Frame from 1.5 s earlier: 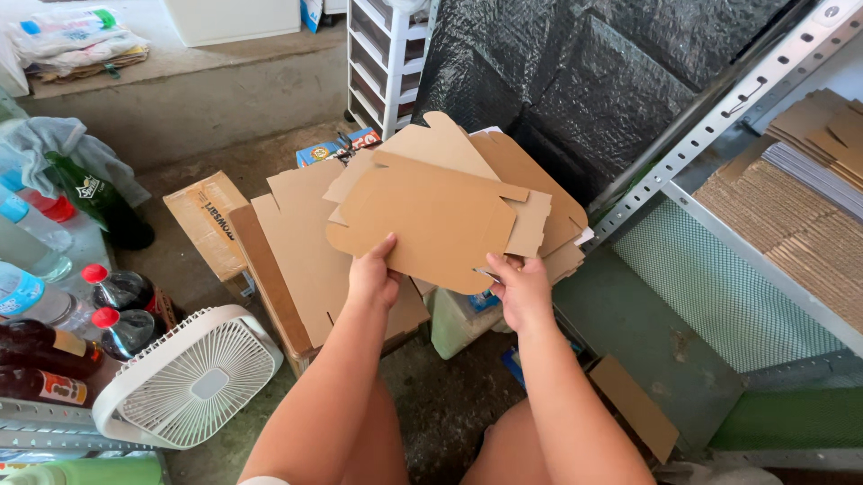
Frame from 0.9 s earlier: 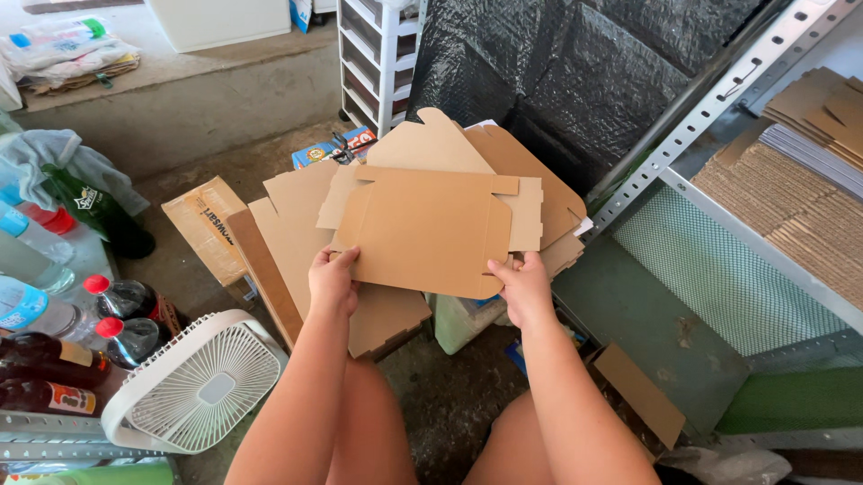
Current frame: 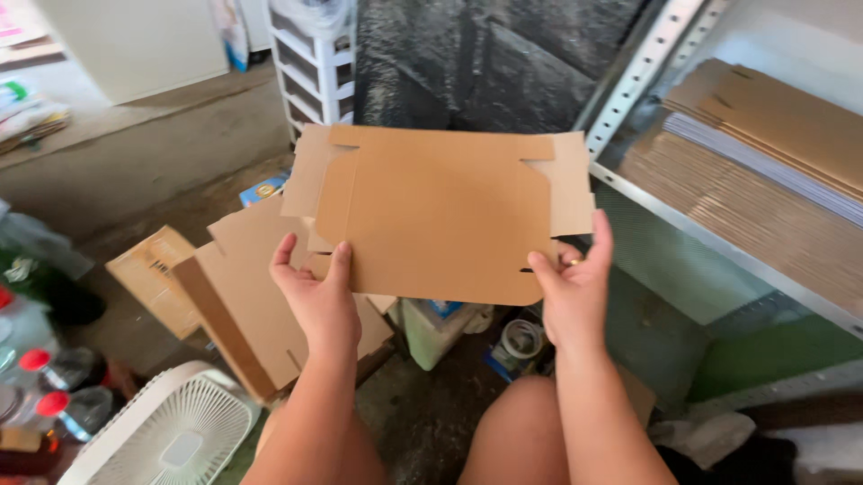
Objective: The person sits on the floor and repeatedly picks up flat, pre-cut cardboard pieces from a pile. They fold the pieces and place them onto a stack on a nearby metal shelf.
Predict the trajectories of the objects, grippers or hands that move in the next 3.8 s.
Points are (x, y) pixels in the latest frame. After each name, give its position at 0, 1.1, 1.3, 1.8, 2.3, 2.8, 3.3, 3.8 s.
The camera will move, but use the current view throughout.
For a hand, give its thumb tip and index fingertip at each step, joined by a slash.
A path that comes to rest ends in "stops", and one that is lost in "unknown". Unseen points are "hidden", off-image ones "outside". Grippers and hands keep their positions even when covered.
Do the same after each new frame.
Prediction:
brown die-cut cardboard box blank: (438, 213) outside outside (857, 124) (848, 127) (848, 128) (855, 127) (848, 138)
left hand: (344, 249)/(294, 241) (802, 131)/(785, 74) (794, 121)/(779, 72) (774, 126)/(754, 88) (770, 132)/(746, 99) (772, 132)/(742, 106) (766, 124)/(739, 81) (463, 212)/(456, 198)
right hand: (534, 258)/(599, 220) outside outside outside outside outside outside (791, 169)/(793, 168)

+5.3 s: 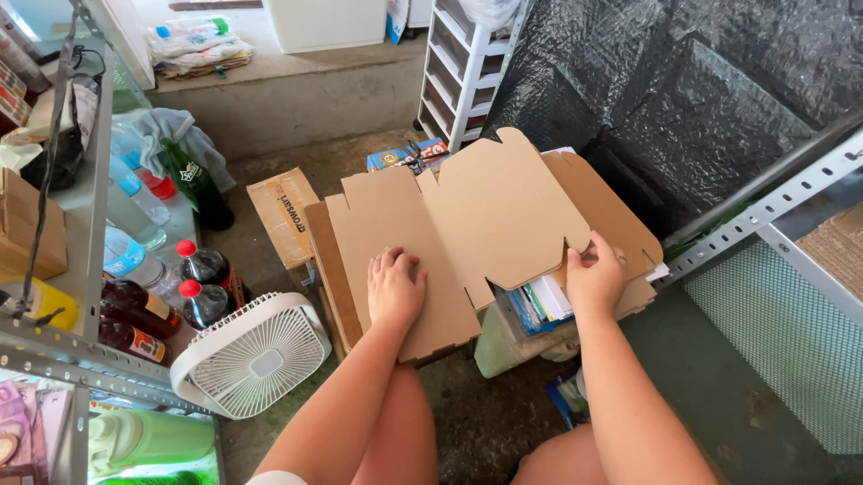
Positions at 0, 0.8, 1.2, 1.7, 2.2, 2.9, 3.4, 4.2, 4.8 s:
brown die-cut cardboard box blank: (452, 242) (455, 237) (460, 206) (452, 207) (452, 206) (419, 245) (381, 254) (414, 236) (471, 238)
left hand: (425, 274)/(416, 265) (425, 275)/(417, 268) (487, 222)/(478, 221) (534, 214)/(509, 216) (523, 211)/(510, 221) (329, 192)/(366, 217) (346, 257)/(330, 255) (356, 243)/(344, 242) (418, 242)/(412, 231)
right hand: (570, 255)/(593, 235) (573, 233)/(582, 228) (562, 224)/(549, 208) (536, 228)/(529, 209) (521, 232)/(518, 213) (482, 257)/(483, 249) (445, 284)/(463, 276) (474, 255)/(478, 231) (538, 254)/(535, 235)

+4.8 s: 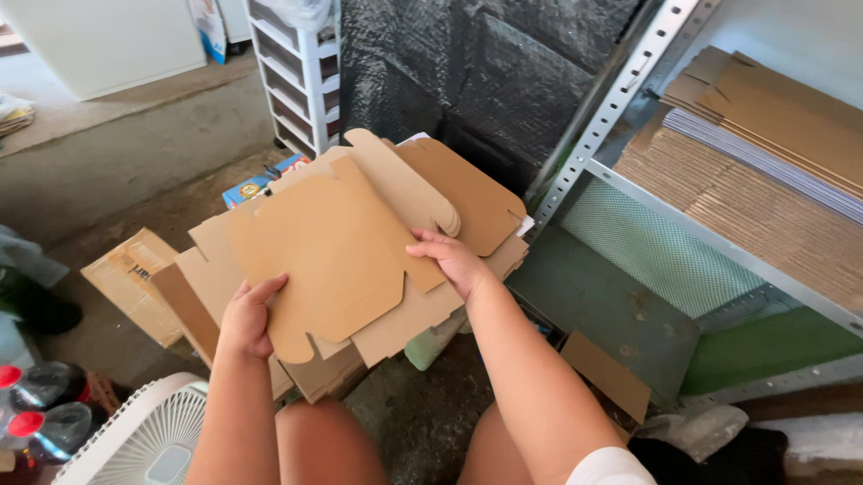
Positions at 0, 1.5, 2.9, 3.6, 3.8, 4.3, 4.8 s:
brown die-cut cardboard box blank: (337, 256) (366, 224) outside outside (857, 111) (832, 123) (836, 121)
left hand: (284, 277)/(276, 266) (302, 271)/(284, 271) (746, 215)/(704, 164) (779, 89)/(765, 67) (765, 99)/(750, 79) (743, 118)/(731, 95) (734, 115)/(727, 99)
right hand: (408, 250)/(401, 231) (438, 249)/(435, 254) outside outside outside outside outside

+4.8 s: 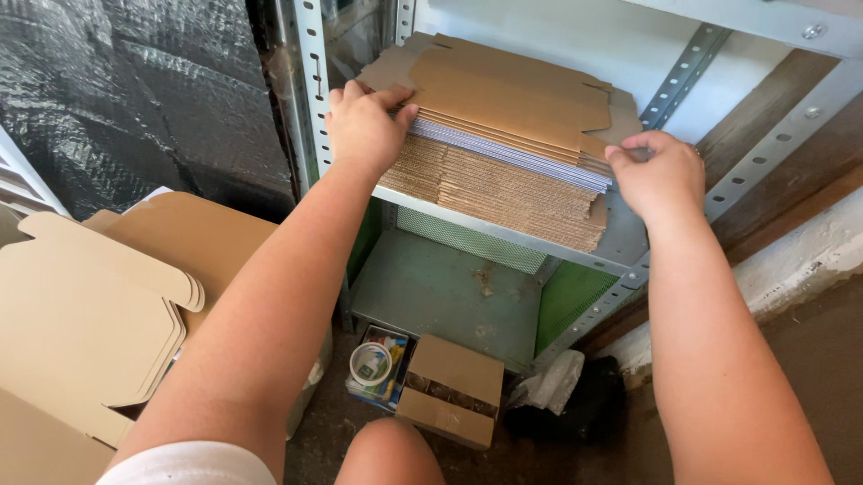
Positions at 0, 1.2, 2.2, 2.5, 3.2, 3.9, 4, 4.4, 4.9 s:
brown die-cut cardboard box blank: (506, 92) (75, 163) stops
brown die-cut cardboard box blank: (67, 344) (67, 344) outside outside outside outside outside outside outside
left hand: (416, 105)/(409, 90) (24, 360)/outside outside outside outside outside outside outside outside
right hand: (612, 147)/(619, 146) (349, 225)/(346, 214) (168, 307)/(181, 280) (139, 306)/(151, 285) outside outside/(30, 461) outside/(56, 447) (52, 471)/(82, 418) (37, 417)/(44, 369)

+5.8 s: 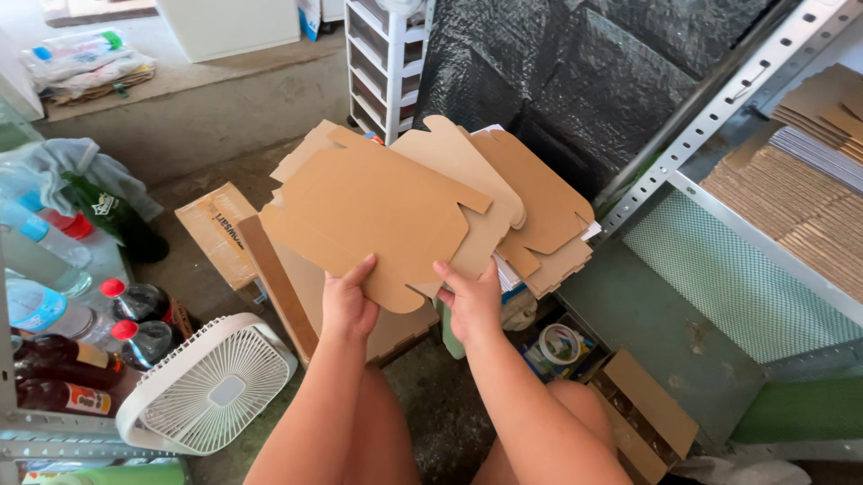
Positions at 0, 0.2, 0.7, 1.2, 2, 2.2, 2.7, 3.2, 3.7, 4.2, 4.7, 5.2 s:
brown die-cut cardboard box blank: (382, 216) (385, 218) (395, 244) (523, 232) outside outside outside outside outside outside (798, 113) (798, 113)
left hand: (372, 255)/(349, 242) (358, 249)/(334, 235) (311, 242)/(292, 228) (397, 243)/(373, 228) outside outside outside outside outside outside (768, 163)/(797, 116) (374, 238)/(363, 223)
right hand: (433, 263)/(466, 244) (434, 267)/(468, 244) (463, 282)/(491, 240) (624, 304)/(688, 243) outside outside outside outside outside outside outside (667, 201)/(669, 198)

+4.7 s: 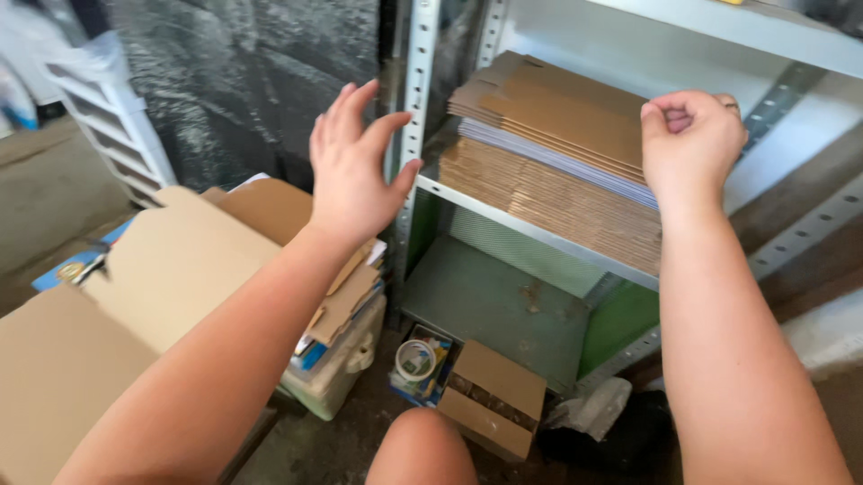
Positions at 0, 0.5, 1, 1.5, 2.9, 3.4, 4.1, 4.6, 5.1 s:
brown die-cut cardboard box blank: (142, 317) (142, 317) (155, 336) (153, 331) (102, 352) (57, 402) (75, 408) (101, 390) (140, 286)
left hand: (411, 164)/(406, 118) (76, 364)/(47, 355) (96, 405)/(86, 396) (108, 402)/(88, 390) (62, 386)/(74, 381) outside outside outside (65, 469)/(42, 418)
right hand: (655, 108)/(652, 107) (380, 215)/(380, 212) (277, 283)/(286, 259) (272, 267)/(280, 242) (169, 315)/(140, 320) (126, 410)/(128, 390) (142, 378)/(168, 347) (152, 369)/(157, 347) (140, 353)/(150, 327)

